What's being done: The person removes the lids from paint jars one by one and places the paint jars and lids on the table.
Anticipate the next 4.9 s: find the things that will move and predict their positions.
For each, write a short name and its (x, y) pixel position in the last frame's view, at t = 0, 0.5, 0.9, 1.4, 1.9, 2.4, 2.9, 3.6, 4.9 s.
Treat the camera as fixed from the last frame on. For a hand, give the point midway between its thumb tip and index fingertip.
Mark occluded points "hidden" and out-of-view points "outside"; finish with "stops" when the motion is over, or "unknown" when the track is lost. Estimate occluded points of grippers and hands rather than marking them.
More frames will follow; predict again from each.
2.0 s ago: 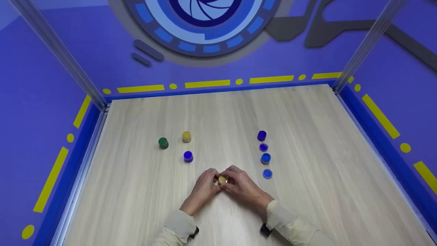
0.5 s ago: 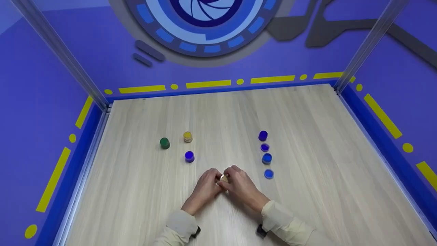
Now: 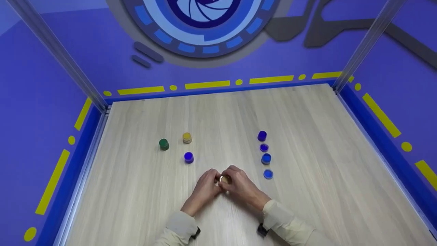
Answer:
right hand: (223, 183) (224, 184) (224, 184) (228, 176) (224, 182) stops

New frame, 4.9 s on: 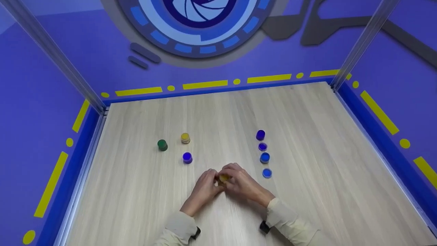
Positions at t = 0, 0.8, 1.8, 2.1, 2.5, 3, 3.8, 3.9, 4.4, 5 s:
yellow paint jar: (222, 180) (223, 181) (225, 172) (227, 163) (230, 155) (231, 144) (232, 139) stops
yellow jar lid: (224, 178) (236, 175) (244, 174) (245, 173) (247, 174) (249, 173) (248, 166) (248, 165) (248, 160) (248, 159)
left hand: (224, 186) (226, 185) (230, 174) (231, 166) (234, 158) (235, 147) (236, 143) stops
right hand: (223, 182) (235, 178) (244, 177) (245, 177) (247, 178) (248, 177) (249, 170) (249, 168) (249, 162) (248, 163)

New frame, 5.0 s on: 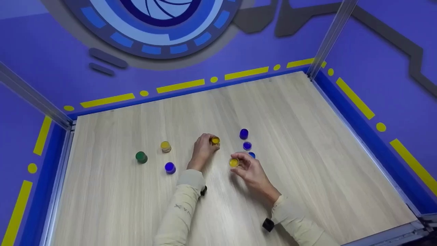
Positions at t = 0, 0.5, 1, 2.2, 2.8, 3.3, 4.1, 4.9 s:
yellow jar lid: (234, 163) (229, 159) (224, 154) (221, 155) stops
left hand: (219, 145) (220, 145) (219, 145) (219, 145) (220, 145) (220, 146) (217, 144) (206, 156)
right hand: (234, 166) (229, 161) (226, 157) (224, 158) stops

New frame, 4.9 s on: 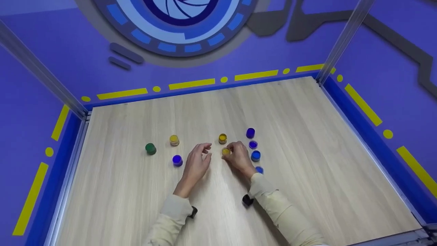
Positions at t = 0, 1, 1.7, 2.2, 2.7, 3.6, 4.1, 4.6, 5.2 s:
purple paint jar: (178, 162) (177, 162) (178, 162) (183, 165) (187, 169) (203, 182) (211, 185) stops
purple jar lid: (177, 159) (177, 159) (177, 159) (183, 163) (187, 167) (203, 180) (211, 182) stops
left hand: (213, 151) (181, 160) (184, 163) (188, 166) (193, 170) (208, 184) (215, 186) stops
right hand: (227, 156) (227, 156) (227, 156) (228, 155) (230, 155) (218, 177) (215, 183) (215, 187) (214, 187)

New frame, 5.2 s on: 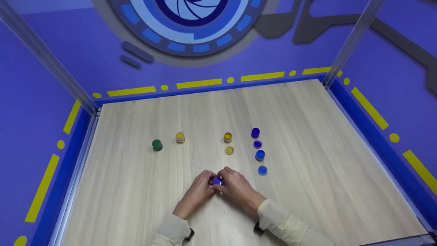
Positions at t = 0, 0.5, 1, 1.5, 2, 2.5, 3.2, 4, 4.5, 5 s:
right hand: (218, 184) (217, 184) (216, 186) (222, 175) (218, 182) stops

